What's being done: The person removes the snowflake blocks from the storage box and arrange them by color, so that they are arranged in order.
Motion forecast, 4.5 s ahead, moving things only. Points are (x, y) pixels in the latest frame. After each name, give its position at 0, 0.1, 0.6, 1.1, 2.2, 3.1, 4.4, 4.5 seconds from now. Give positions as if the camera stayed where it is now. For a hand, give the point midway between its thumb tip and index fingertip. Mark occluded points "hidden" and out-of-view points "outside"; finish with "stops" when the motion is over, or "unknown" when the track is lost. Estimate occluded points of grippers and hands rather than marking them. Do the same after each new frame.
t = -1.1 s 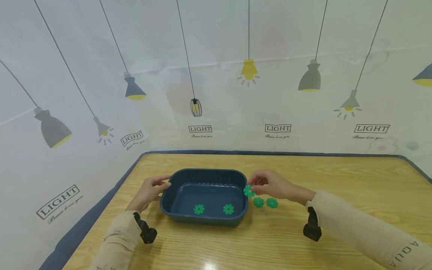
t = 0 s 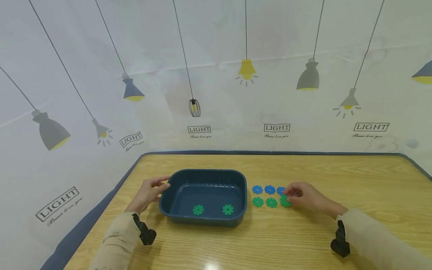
right hand: (282, 194) (283, 195) (281, 196) (282, 197) (253, 188) (207, 192) (198, 206) (198, 207)

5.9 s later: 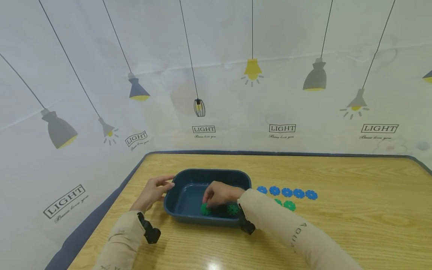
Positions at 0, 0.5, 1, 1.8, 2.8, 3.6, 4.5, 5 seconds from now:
green snowflake block: (206, 209) (215, 196) (239, 189) (294, 195) (304, 205) stops
right hand: (208, 202) (216, 190) (240, 183) (292, 189) (300, 199) (300, 199) (281, 189) (247, 193)

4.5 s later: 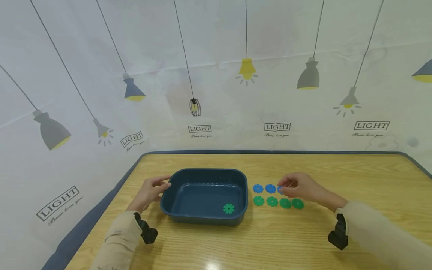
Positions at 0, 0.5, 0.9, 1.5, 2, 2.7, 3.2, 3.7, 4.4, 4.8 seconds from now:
green snowflake block: (229, 208) (229, 208) (229, 208) (229, 208) (227, 210) (217, 213) (214, 211) (212, 207) stops
right hand: (277, 186) (243, 191) (227, 191) (217, 196) (219, 201) (218, 206) (216, 205) (213, 201) stops

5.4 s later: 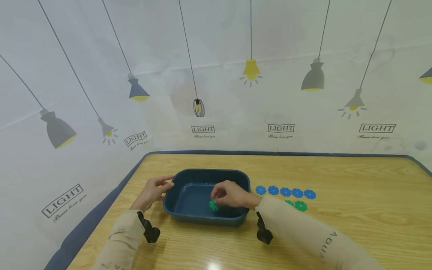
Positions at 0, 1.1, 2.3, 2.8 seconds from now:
green snowflake block: (215, 205) (280, 196) (315, 206) (314, 206)
right hand: (214, 198) (279, 189) (310, 200) (310, 200)

